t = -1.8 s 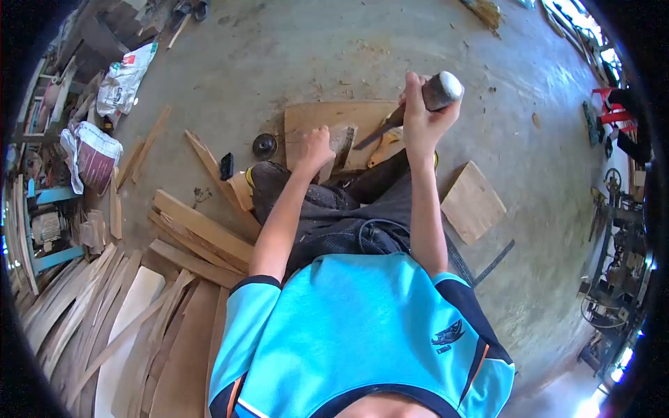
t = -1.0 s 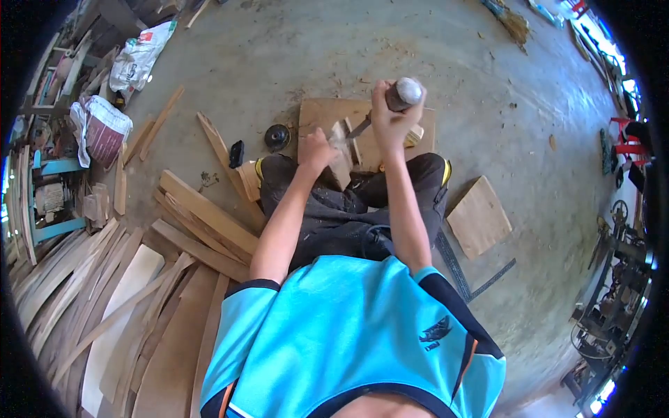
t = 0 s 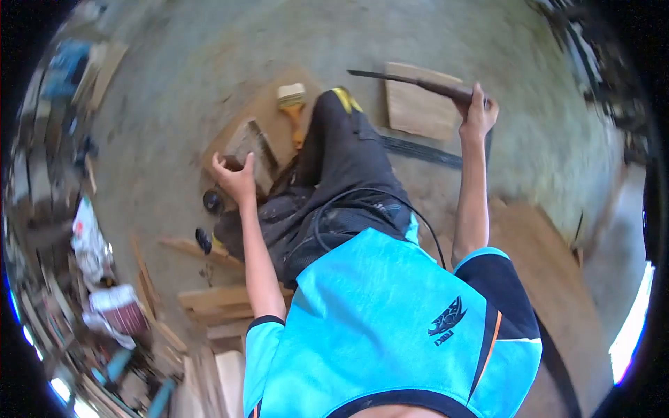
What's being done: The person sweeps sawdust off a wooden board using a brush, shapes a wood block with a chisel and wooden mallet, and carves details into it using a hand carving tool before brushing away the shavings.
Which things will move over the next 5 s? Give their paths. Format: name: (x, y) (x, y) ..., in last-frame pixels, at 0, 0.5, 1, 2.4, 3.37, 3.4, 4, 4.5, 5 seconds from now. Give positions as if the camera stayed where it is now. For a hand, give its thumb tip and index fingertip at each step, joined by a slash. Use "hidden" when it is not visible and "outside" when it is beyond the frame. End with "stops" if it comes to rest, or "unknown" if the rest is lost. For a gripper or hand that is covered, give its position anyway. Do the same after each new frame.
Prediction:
long chisel with dark handle: (420, 83) (433, 178) (430, 169) stops
grooved wood block: (251, 155) (265, 150) (259, 166) (261, 158) stops
sandpaper disc with yellow-green back: hidden hidden hidden hidden hidden hidden hidden (220, 268) (292, 168)
left hand: (249, 153)/(219, 154) (261, 145)/(248, 149) (264, 175)/(253, 179) (265, 257)/(257, 250) (264, 251)/(255, 246) (264, 254)/(254, 248) (260, 255)/(258, 253) (217, 277)/(215, 276) (264, 174)/(254, 169)
right hand: (478, 87)/(482, 94) (447, 207)/(439, 207) (435, 196)/(436, 196) (310, 212)/(304, 209) (314, 191)/(311, 190) (314, 191)/(310, 190) (313, 186)/(309, 186) (279, 207)/(271, 197) (290, 154)/(277, 166)

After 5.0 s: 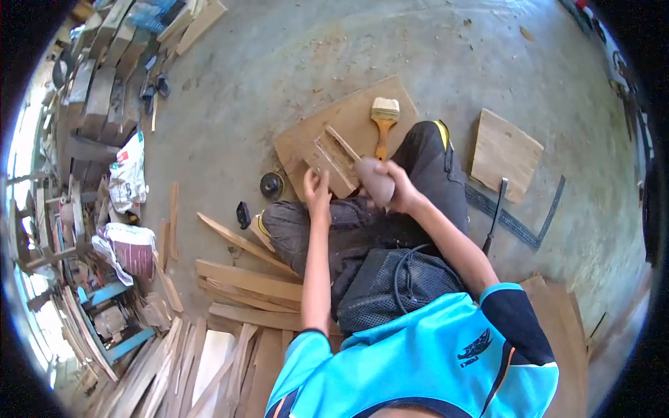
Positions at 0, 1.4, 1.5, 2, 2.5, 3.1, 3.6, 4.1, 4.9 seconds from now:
grooved wood block: (332, 161) (336, 182) (337, 183) (329, 176) (331, 168) (333, 173) (323, 175) (332, 177) (287, 186)
sandpaper disc with yellow-green back: (374, 181) (339, 154) (332, 141) (341, 170) (332, 150) (326, 135) (339, 164) (342, 172) (347, 186)
left hand: (340, 177)/(330, 167) (335, 177)/(305, 163) (334, 177)/(304, 164) (327, 175)/(296, 164) (328, 171)/(298, 156) (334, 174)/(306, 156) (330, 172)/(299, 161) (334, 173)/(304, 156) (287, 210)/(267, 200)
right hand: (379, 166)/(358, 173) (335, 149)/(336, 146) (331, 147)/(333, 144) (337, 169)/(344, 169) (327, 151)/(327, 143) (327, 137)/(325, 131) (336, 165)/(336, 161) (328, 136)/(328, 134) (368, 141)/(372, 125)

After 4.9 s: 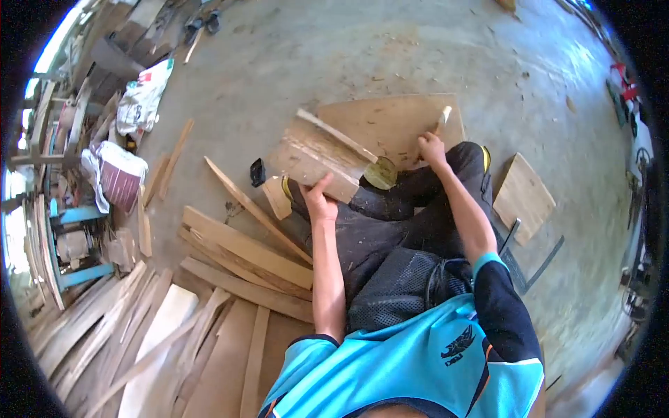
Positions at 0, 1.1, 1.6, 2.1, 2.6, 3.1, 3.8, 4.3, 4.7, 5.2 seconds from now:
grooved wood block: (322, 157) (351, 151) (344, 149) (356, 157) (347, 151) (323, 174) (361, 161) (432, 169) (541, 226) hidden
paintbrush with orange handle: (437, 130) (381, 157) (380, 193) (390, 130) (401, 126) (354, 140) (439, 214) (445, 215) (519, 243) (487, 246)
left hand: (330, 176)/(306, 160) (353, 179)/(343, 155) (343, 179)/(334, 155) (351, 185)/(345, 159) (327, 163)/(332, 146) (323, 162)/(352, 150) (343, 155)/(362, 151) (368, 161)/(385, 167) (389, 187)/(386, 180) (359, 233)/(356, 220)
right hand: (415, 142)/(422, 129) (388, 187)/(381, 170) (386, 200)/(378, 189) (389, 142)/(380, 126) (400, 127)/(394, 113) (361, 152)/(347, 151) (432, 204)/(423, 196) (442, 187)/(439, 193) (538, 237)/(532, 228) (532, 221)/(528, 222)

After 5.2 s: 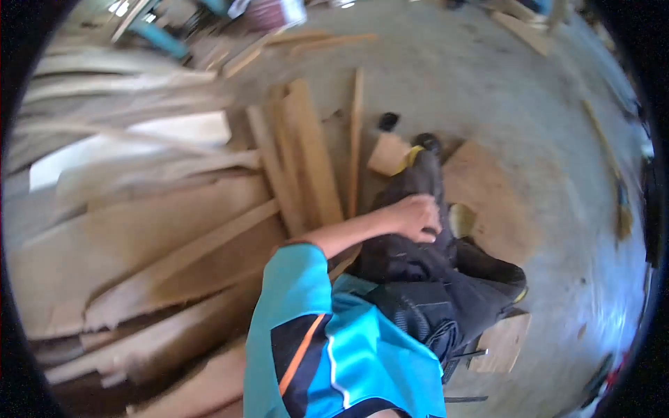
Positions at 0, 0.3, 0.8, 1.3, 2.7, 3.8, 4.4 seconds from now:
paintbrush with orange handle: (475, 341) (470, 319) (452, 262) (495, 230) (525, 170) (498, 140) (499, 225)
sandpaper disc with yellow-green back: (460, 220) (460, 220) (460, 220) (467, 221) (377, 139) hidden hidden
round black sanding pad: (425, 144) (425, 144) (425, 144) (425, 144) (425, 144) (412, 138) (429, 141)
left hand: (431, 241)/(437, 232) (359, 168)/(353, 161) (387, 233)/(380, 215) (465, 215)/(465, 201) (380, 145)/(368, 151) (401, 144)/(400, 131) (429, 148)/(439, 130)
right hand: (491, 363)/(487, 361) (476, 401)/(475, 403) (458, 280)/(454, 269) (496, 231)/(496, 228) (523, 173)/(522, 170) (496, 141)/(498, 136) (494, 224)/(500, 217)

